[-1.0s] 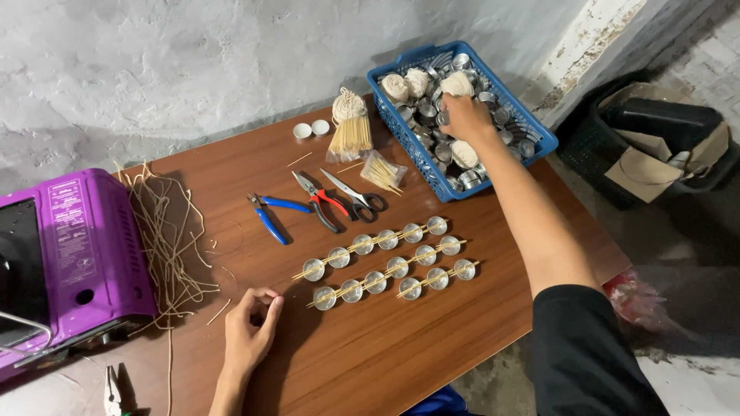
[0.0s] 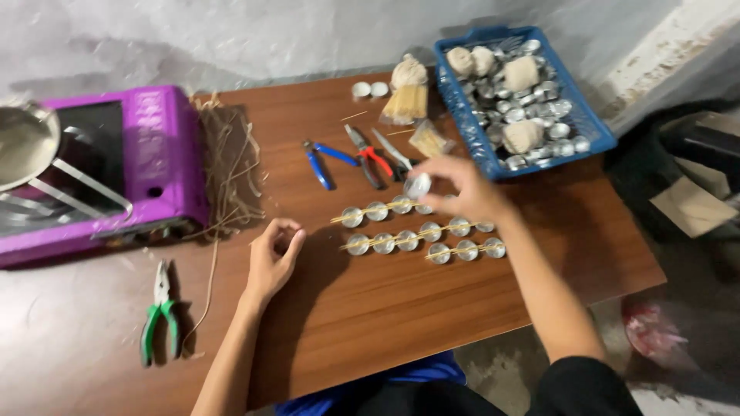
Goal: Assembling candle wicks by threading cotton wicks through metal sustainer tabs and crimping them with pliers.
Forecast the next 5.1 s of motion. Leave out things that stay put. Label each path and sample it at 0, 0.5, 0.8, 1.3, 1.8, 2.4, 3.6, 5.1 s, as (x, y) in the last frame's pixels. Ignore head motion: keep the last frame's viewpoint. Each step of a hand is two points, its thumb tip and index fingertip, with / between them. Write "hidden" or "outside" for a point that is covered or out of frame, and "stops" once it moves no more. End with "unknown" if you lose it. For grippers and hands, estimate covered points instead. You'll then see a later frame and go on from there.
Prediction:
small aluminum tealight cup: (417, 185) (330, 296) stops
black-handled scissors: (399, 156) (399, 156) (399, 156) (399, 156) (398, 162) (406, 158) (325, 245) (411, 161)
short cotton wick piece: (263, 240) (260, 244) (266, 239) (266, 236) (276, 230) (295, 198) (311, 226) hidden
left hand: (302, 235)/(297, 230) (252, 258)/(244, 245) (273, 244)/(261, 230) (266, 241)/(257, 235) (275, 232)/(275, 228) (294, 203)/(293, 198) (307, 227)/(306, 227) (272, 229)/(263, 228)
right hand: (416, 200)/(409, 174) (335, 311)/(322, 281) (334, 316)/(323, 277) (363, 253)/(360, 233) (411, 175)/(415, 167) (408, 182)/(411, 170) (317, 269)/(328, 268) (419, 178)/(417, 166)

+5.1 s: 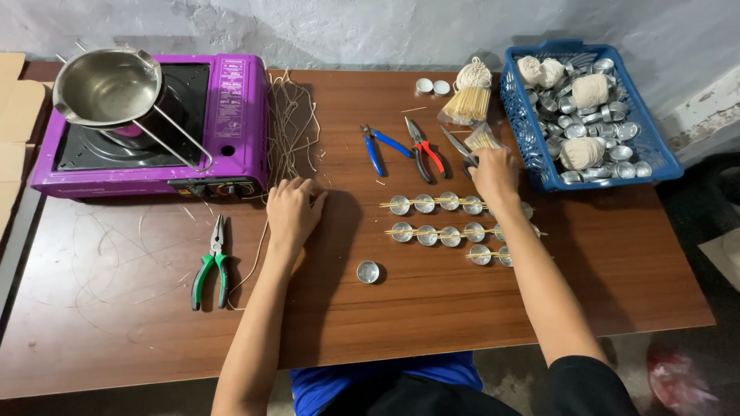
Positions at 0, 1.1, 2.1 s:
right hand: (471, 171)/(470, 158) (492, 172)/(496, 170) (500, 186)/(510, 187)

